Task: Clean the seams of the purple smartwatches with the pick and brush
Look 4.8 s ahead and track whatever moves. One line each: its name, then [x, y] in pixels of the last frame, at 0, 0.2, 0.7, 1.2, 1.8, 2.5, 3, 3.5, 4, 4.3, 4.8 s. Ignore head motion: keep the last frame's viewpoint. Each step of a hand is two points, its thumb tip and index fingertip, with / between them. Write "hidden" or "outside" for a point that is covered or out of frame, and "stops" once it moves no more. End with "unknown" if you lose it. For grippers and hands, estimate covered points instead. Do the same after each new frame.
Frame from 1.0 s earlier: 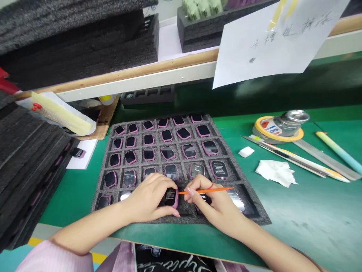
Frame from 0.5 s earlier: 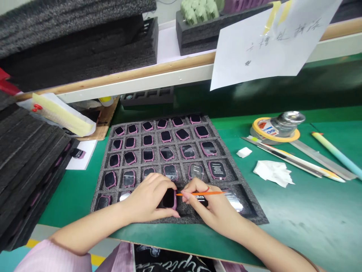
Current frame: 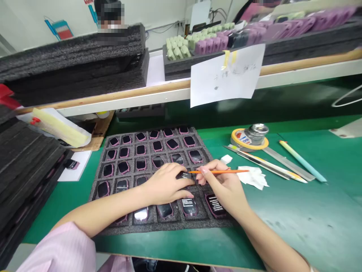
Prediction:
orange pick tool: [218, 172] [219, 169] [211, 168] [208, 169] [207, 171] [217, 159] [230, 160] [226, 163] [225, 164] [224, 164] [229, 163]
purple smartwatch: [183, 177] [181, 180] [180, 181] [179, 179] [180, 178] hidden hidden hidden hidden hidden [175, 178]
left hand: [193, 198]/[191, 183] [191, 192]/[187, 179] [188, 190]/[185, 179] [185, 189]/[184, 173] [185, 189]/[184, 171] [196, 192]/[198, 176] [199, 181]/[200, 173] [197, 181]/[200, 170] [197, 182]/[199, 168] [198, 180]/[200, 167] [221, 223]/[215, 206]
right hand: [202, 166]/[203, 173] [201, 164]/[200, 170] [197, 163]/[196, 169] [192, 167]/[194, 175] [191, 169]/[191, 178] [205, 154]/[206, 160] [216, 155]/[213, 162] [211, 159]/[208, 167] [209, 160]/[208, 169] [208, 160]/[207, 169] [215, 159]/[211, 167]

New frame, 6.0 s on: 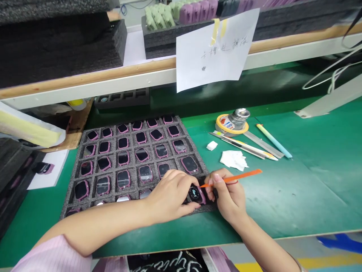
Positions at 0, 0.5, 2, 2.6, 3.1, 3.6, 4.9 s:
orange pick tool: [231, 178] [229, 175] [204, 186] [219, 165] [231, 172] stops
purple smartwatch: [196, 194] [197, 192] hidden [198, 191] [198, 191] [198, 191] [187, 173]
left hand: [199, 205]/[197, 188] [195, 202]/[187, 193] [169, 205]/[172, 187] outside unknown
right hand: [214, 173]/[210, 186] [211, 173]/[207, 185] [181, 183]/[179, 191] [218, 180]/[232, 193] unknown

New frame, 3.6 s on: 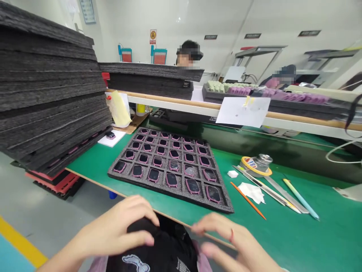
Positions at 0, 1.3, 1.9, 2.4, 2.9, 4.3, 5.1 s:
purple smartwatch: [213, 194] [208, 176] hidden hidden hidden hidden hidden
stack of purple smartwatches: hidden hidden [194, 170] [192, 168] [191, 170] [172, 164] [172, 164]
left hand: [151, 242]/[155, 229] [187, 218]/[187, 220] [178, 252]/[180, 256] [160, 133]/[164, 132] [151, 115]/[147, 114] [150, 115]/[148, 115] [141, 117]/[139, 117]

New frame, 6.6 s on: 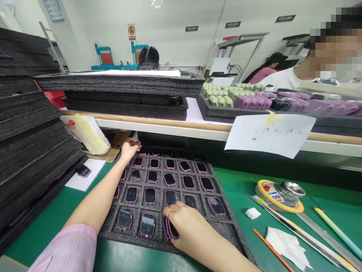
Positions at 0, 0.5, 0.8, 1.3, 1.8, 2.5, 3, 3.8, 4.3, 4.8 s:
left hand: [140, 139]/[139, 139] [145, 141]/[145, 140] [145, 141]/[143, 140] [153, 144]/[152, 145] [188, 170]/[176, 164] [193, 174]/[188, 174] [190, 172]/[186, 163] [147, 145]/[144, 139] [151, 147]/[155, 147] [153, 233]/[152, 224]
right hand: [177, 236]/[168, 224] [178, 237]/[168, 223] [176, 238]/[168, 223] [176, 237]/[166, 222] [187, 178]/[186, 165] [188, 172]/[192, 174] [188, 171]/[188, 167] [176, 225]/[167, 214] [183, 234]/[168, 223] [180, 230]/[169, 225]

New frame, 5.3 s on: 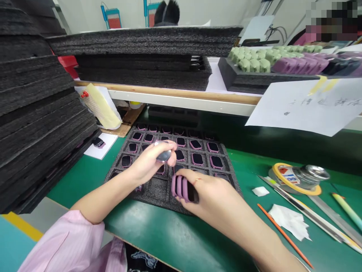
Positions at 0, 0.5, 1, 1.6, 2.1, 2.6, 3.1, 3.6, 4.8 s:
stack of purple smartwatches: [184, 188] [184, 176] [189, 177] [191, 176] [187, 177] [182, 173] [184, 180] [186, 183] [191, 176]
left hand: [177, 144]/[173, 152] [181, 155]/[195, 163] [184, 154]/[200, 173] [182, 149]/[201, 172] [203, 197]/[201, 180] [201, 195]/[195, 169] [200, 197]/[201, 173] [201, 196]/[204, 172] [200, 198]/[197, 167]
right hand: [183, 193]/[175, 178] [175, 181]/[177, 153] [177, 185]/[187, 149] [178, 184]/[188, 142] [177, 182]/[186, 144] [180, 202]/[196, 143] [210, 152]/[186, 145] [170, 194]/[180, 144] [175, 187]/[198, 139]

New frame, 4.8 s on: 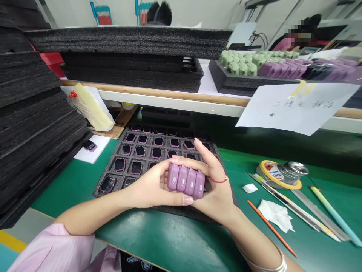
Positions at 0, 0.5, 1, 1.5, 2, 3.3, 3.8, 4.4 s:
stack of purple smartwatches: [186, 181] [187, 183] [184, 185] [177, 185] [178, 190] [174, 177] [176, 180] [175, 183]
left hand: [196, 202]/[192, 170] [189, 184]/[190, 170] [196, 200]/[191, 173] [201, 208]/[192, 173] [200, 214]/[192, 179] [176, 168]/[191, 174] [169, 169]/[193, 177] [168, 170]/[194, 176]
right hand: [170, 192]/[192, 142] [172, 189]/[198, 142] [171, 190]/[194, 147] [170, 192]/[184, 156] [216, 170]/[200, 137] [186, 182]/[191, 185] [175, 197]/[182, 160] [213, 186]/[217, 178]

